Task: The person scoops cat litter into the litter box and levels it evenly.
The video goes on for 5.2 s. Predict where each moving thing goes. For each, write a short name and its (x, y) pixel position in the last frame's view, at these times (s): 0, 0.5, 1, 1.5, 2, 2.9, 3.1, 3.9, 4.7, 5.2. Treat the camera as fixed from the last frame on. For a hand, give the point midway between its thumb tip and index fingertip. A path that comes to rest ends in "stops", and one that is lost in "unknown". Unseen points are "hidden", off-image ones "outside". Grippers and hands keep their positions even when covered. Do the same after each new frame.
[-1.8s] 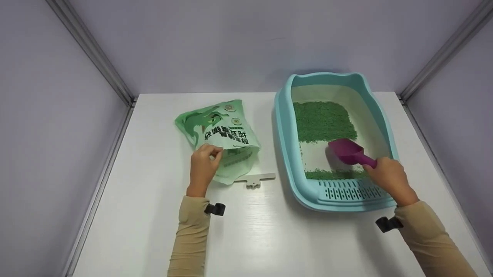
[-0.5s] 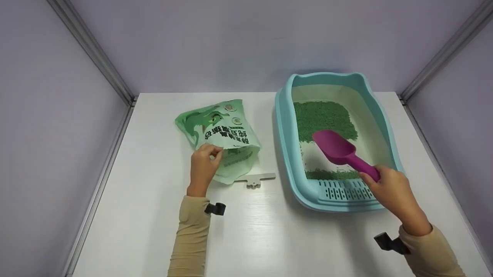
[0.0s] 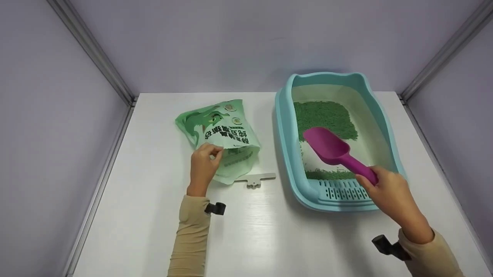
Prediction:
purple plastic scoop: (334, 150) (321, 150) (306, 153) (296, 155) (285, 159) (264, 169) (258, 171) (247, 174) (237, 173) (230, 170)
right hand: (360, 174) (348, 174) (334, 175) (323, 178) (311, 179) (292, 186) (285, 188) (272, 188) (258, 184) (244, 180)

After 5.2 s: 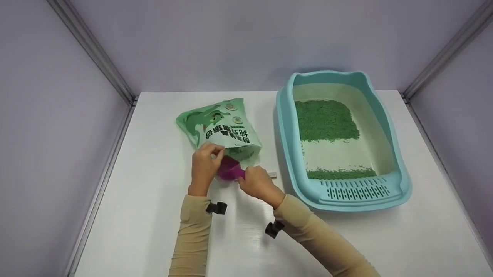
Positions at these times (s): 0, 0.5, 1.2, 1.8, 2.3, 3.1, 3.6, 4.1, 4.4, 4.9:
purple plastic scoop: (230, 169) (227, 163) (228, 158) (227, 156) (229, 156) (231, 156) (232, 156) (232, 156) (234, 155) (236, 159)
right hand: (244, 180) (236, 173) (232, 168) (230, 163) (230, 161) (236, 164) (237, 164) (239, 166) (243, 169) (247, 176)

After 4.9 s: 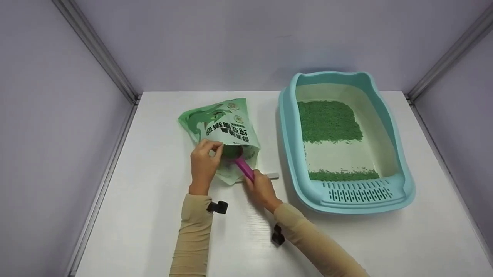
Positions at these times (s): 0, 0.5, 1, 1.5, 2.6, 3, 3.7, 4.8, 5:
purple plastic scoop: (238, 159) (241, 163) (243, 164) (244, 168) (248, 171) (250, 173) (252, 175) (258, 176) (260, 176)
right hand: (249, 177) (254, 184) (258, 185) (262, 191) (271, 197) (274, 199) (278, 203) (289, 204) (292, 205)

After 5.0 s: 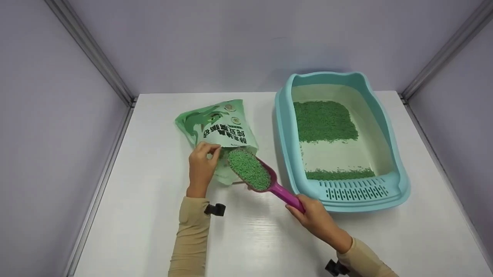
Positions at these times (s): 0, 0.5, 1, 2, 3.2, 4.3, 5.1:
purple plastic scoop: (258, 177) (265, 173) (271, 171) (296, 160) (323, 154) (331, 155) (331, 158)
right hand: (290, 205) (298, 203) (303, 202) (323, 194) (348, 189) (354, 188) (354, 186)

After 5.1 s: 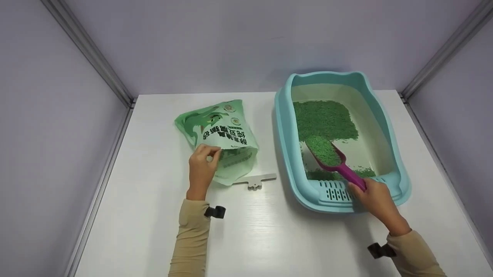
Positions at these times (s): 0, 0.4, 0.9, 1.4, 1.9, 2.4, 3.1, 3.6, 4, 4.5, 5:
purple plastic scoop: (331, 158) (331, 159) (332, 161) (338, 160) (346, 158) (358, 157) (372, 160) (367, 158) (356, 163) (343, 165) (339, 165)
right hand: (354, 187) (355, 183) (354, 180) (358, 178) (367, 177) (377, 175) (387, 174) (382, 170) (376, 177) (367, 177) (365, 174)

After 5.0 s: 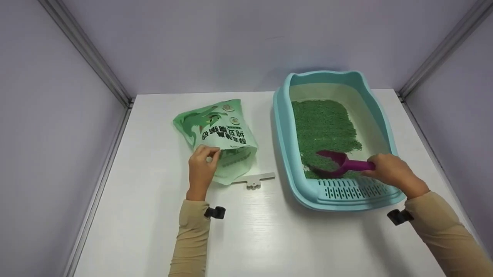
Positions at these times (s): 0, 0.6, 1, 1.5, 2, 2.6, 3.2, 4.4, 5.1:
purple plastic scoop: (337, 164) (355, 163) (366, 162) (365, 156) (356, 154) (334, 161) (338, 152) (338, 160) (360, 160)
right hand: (363, 173) (382, 170) (397, 171) (394, 167) (381, 171) (363, 172) (361, 168) (371, 171) (390, 166)

